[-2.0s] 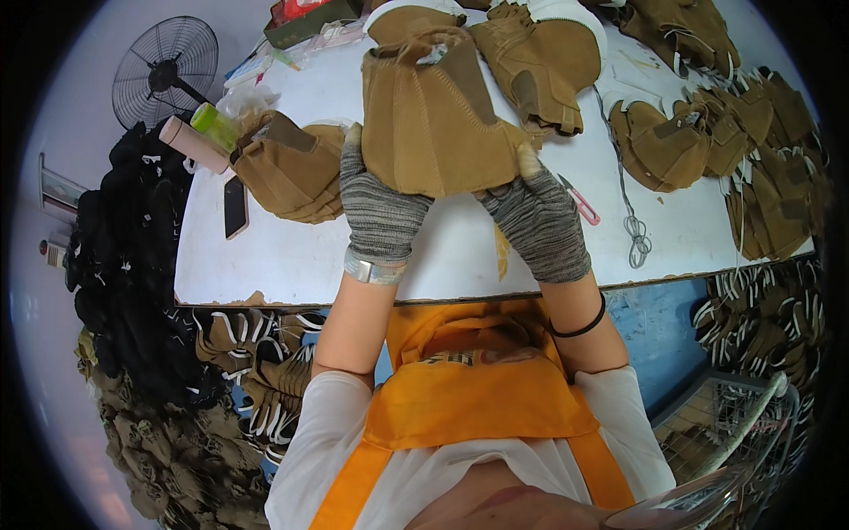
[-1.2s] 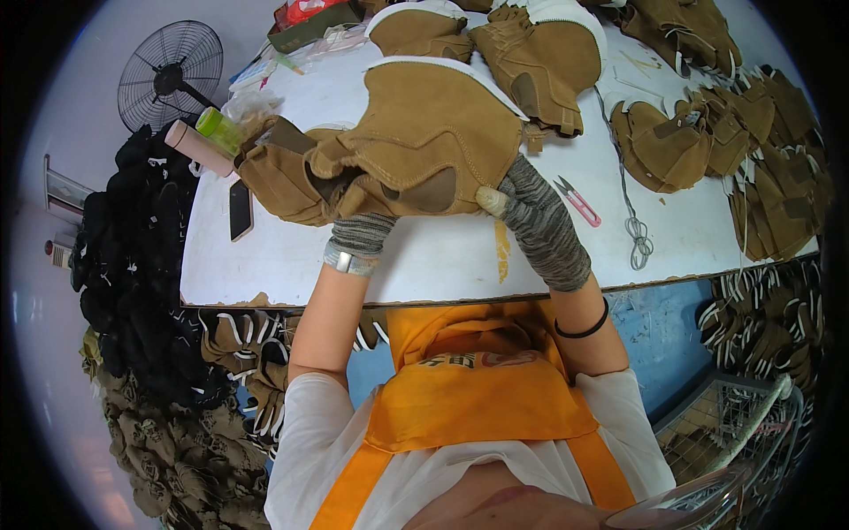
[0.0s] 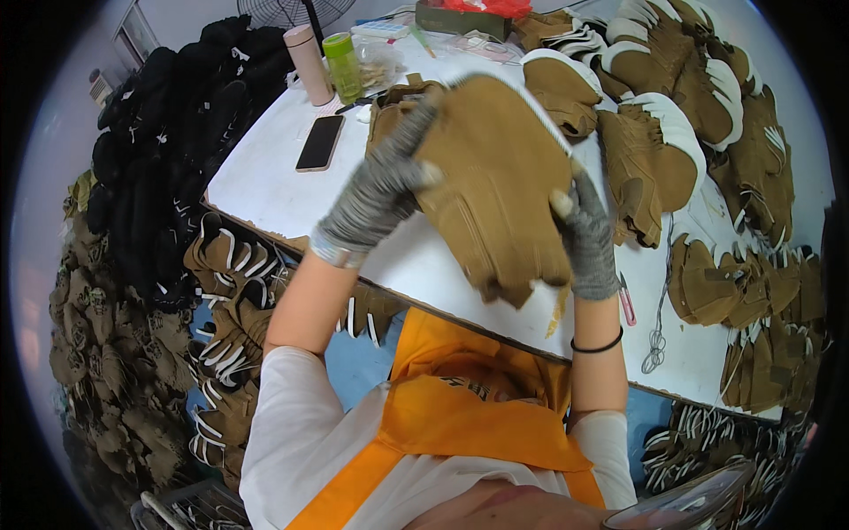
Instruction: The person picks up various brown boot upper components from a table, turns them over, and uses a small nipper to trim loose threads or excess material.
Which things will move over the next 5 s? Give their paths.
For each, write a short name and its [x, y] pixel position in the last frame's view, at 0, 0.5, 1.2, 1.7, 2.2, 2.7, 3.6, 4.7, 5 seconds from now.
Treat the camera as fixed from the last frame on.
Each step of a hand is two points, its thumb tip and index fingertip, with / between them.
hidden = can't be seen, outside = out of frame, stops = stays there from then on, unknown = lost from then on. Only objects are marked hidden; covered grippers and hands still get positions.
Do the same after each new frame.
brown boot upper with white toe edging: [496, 185] [400, 107] [413, 101] [416, 113] [423, 136] [438, 128] stops
brown boot upper with snap pocket: [561, 90] [561, 90] [561, 90] [561, 90] [561, 90] [561, 92] [619, 180] [654, 218] [673, 229]
brown boot upper with black toe lining: hidden hidden hidden hidden hidden hidden [545, 107] [559, 157] [551, 151]
left hand: [436, 161]/[444, 104] [346, 110]/[355, 101] [363, 106]/[371, 97] [362, 96]/[363, 82] [427, 99]/[425, 76] [414, 96]/[408, 81] [570, 146]/[582, 139] [614, 160]/[596, 112] [635, 263]/[656, 225]
right hand: [554, 200]/[558, 162] [450, 74]/[446, 68] [455, 91]/[445, 92] [470, 90]/[476, 81] [434, 101]/[427, 85] [572, 107]/[573, 100] [663, 181]/[663, 168] [678, 254]/[689, 236] [689, 269]/[689, 254]

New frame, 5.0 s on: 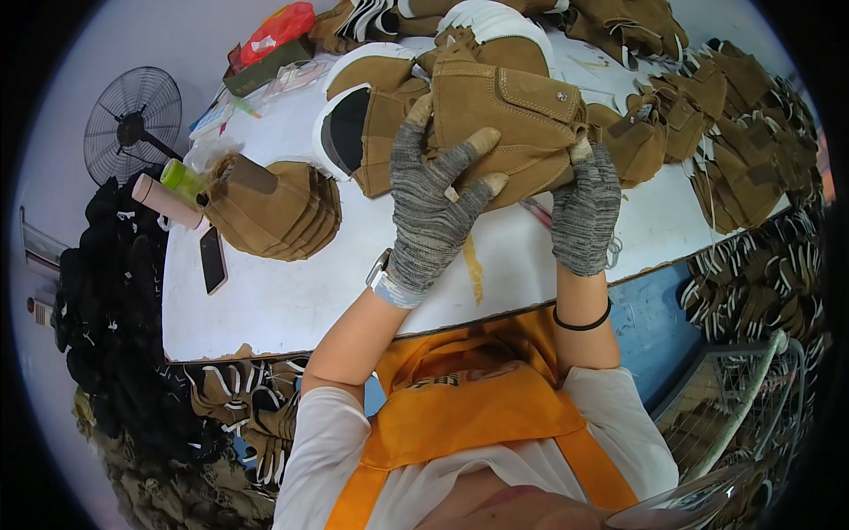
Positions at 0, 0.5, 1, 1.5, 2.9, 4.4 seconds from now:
brown boot upper with snap pocket: [507, 130] [506, 130] [519, 119] [539, 134] [532, 136] [493, 144]
left hand: [501, 188]/[490, 137] [518, 207]/[503, 144] [487, 150]/[500, 123] [476, 152]/[529, 123] [505, 182]/[537, 149] [409, 180]/[447, 149]
right hand: [574, 149]/[567, 133] [569, 152]/[566, 133] [611, 126]/[612, 103] [609, 155]/[624, 123] [609, 182]/[593, 140] [574, 123]/[554, 121]

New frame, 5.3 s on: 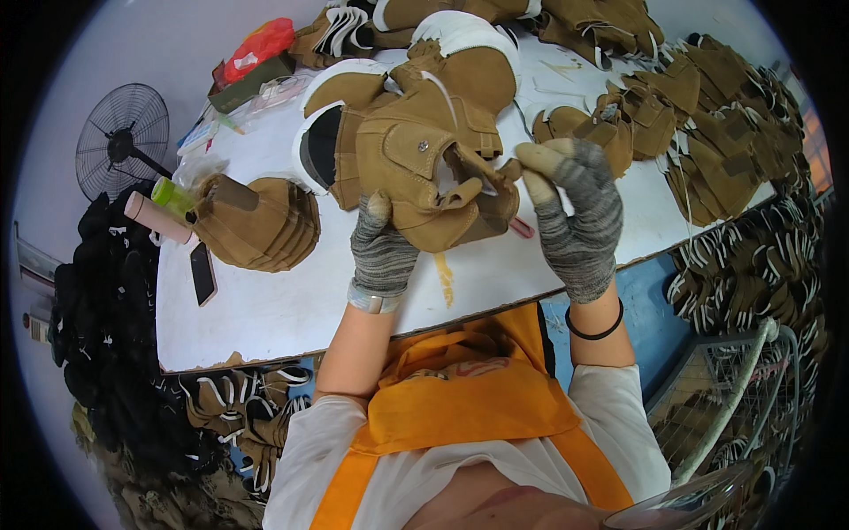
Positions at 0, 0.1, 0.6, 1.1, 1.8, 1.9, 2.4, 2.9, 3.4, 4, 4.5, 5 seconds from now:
brown boot upper with snap pocket: [431, 166] [441, 167] [458, 199] [467, 205] [433, 187] [432, 184] [457, 186] [456, 188] [456, 189] [460, 189] [457, 190] [458, 204]
pink thread nipper: [520, 227] [520, 227] hidden hidden [511, 221] [516, 212] [523, 198] [532, 179] [531, 180] [529, 183] hidden hidden
left hand: [373, 198]/[395, 158] [382, 201]/[396, 157] [432, 217]/[419, 171] [419, 204]/[423, 175] [376, 192]/[393, 169] [373, 190]/[393, 169] [409, 187]/[420, 164] unknown
right hand: [528, 177]/[527, 152] [537, 189]/[540, 164] [536, 216]/[545, 196] [553, 206]/[525, 204] [515, 229]/[519, 218] [520, 218]/[521, 206] [551, 196]/[538, 186] [542, 186]/[534, 178] [540, 188]/[526, 184] [537, 191]/[527, 185] [545, 178]/[527, 175] [517, 221]/[497, 202]

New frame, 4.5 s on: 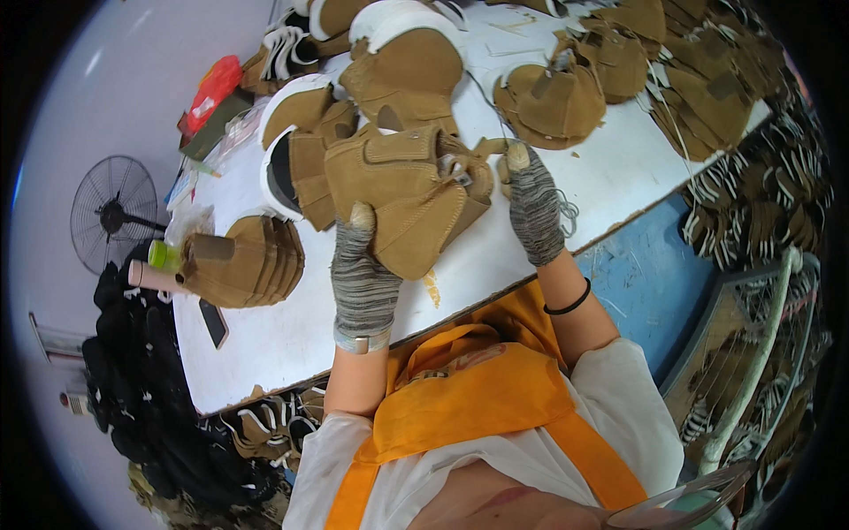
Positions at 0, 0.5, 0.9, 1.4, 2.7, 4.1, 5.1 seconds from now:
brown boot upper with snap pocket: [407, 192] [409, 207] [381, 173] [346, 217] [369, 244] [279, 286] [211, 268]
left hand: [357, 211]/[374, 180] [357, 267]/[375, 192] [298, 241]/[338, 182] [305, 249]/[315, 206] [383, 247]/[379, 251] [241, 313]/[247, 258] [174, 248]/[170, 231]
right hand: [508, 151]/[491, 152] [487, 205]/[462, 189] [456, 172]/[449, 129] [404, 177]/[400, 140] [415, 237]/[414, 226] [320, 222]/[315, 183] [190, 228]/[189, 208]

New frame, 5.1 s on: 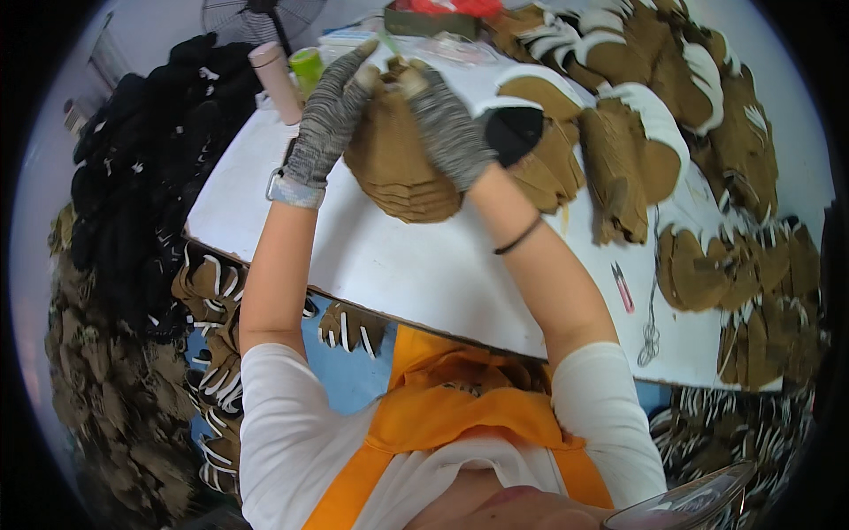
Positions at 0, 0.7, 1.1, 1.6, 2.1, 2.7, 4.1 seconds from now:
brown boot upper with black toe lining: [533, 155] [515, 154] [558, 215] [599, 255] [595, 246] [588, 239] [604, 293]
pink thread nipper: [622, 288] [622, 288] [622, 288] [622, 288] hidden hidden [643, 273]
left hand: [367, 81]/[366, 63] [394, 126]/[338, 80] [529, 217]/[506, 166] [552, 215]/[556, 211] [569, 240]/[565, 225] [563, 243]/[553, 218] [549, 250]/[559, 244]
right hand: [410, 84]/[412, 67] [539, 176]/[566, 173] [568, 226]/[571, 216] [593, 259]/[615, 230] [610, 260]/[617, 255] [614, 275]/[631, 253] [619, 278]/[616, 251]

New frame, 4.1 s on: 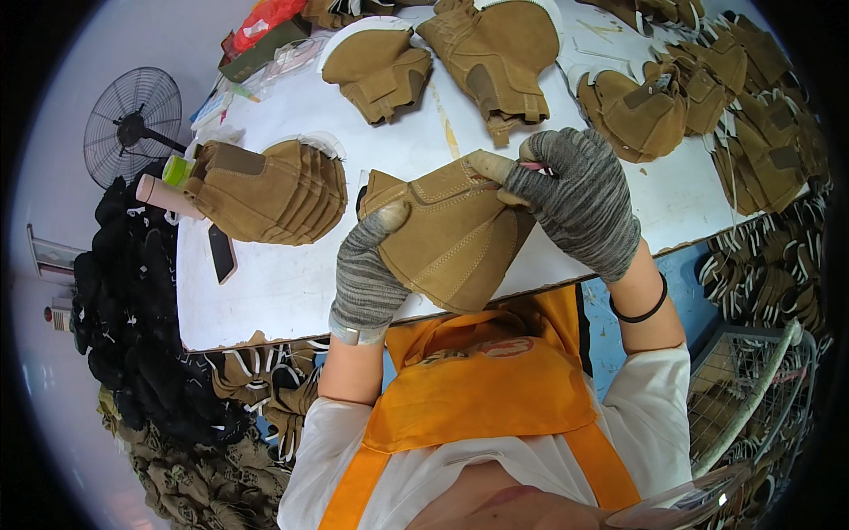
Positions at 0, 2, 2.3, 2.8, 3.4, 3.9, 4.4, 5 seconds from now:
brown boot upper with black toe lining: [448, 232] [400, 208] [396, 205] [419, 181] [438, 160] [419, 174] [391, 197] [409, 188]
pink thread nipper: [531, 166] [564, 176] [564, 176] [564, 176] [564, 176] [564, 176] [564, 176] [554, 163]
left hand: [389, 211]/[424, 188] [360, 242]/[359, 203] [340, 237]/[345, 191] [382, 218]/[377, 200] [436, 231]/[435, 240] [454, 255]/[435, 235] [453, 271]/[432, 246] [434, 206]/[426, 197]
right hand: [513, 184]/[478, 160] [525, 174]/[497, 225] [513, 200]/[497, 231] [470, 216]/[454, 213] [454, 254]/[448, 235] [463, 236]/[459, 215] [461, 244]/[461, 224] [556, 164]/[566, 154]

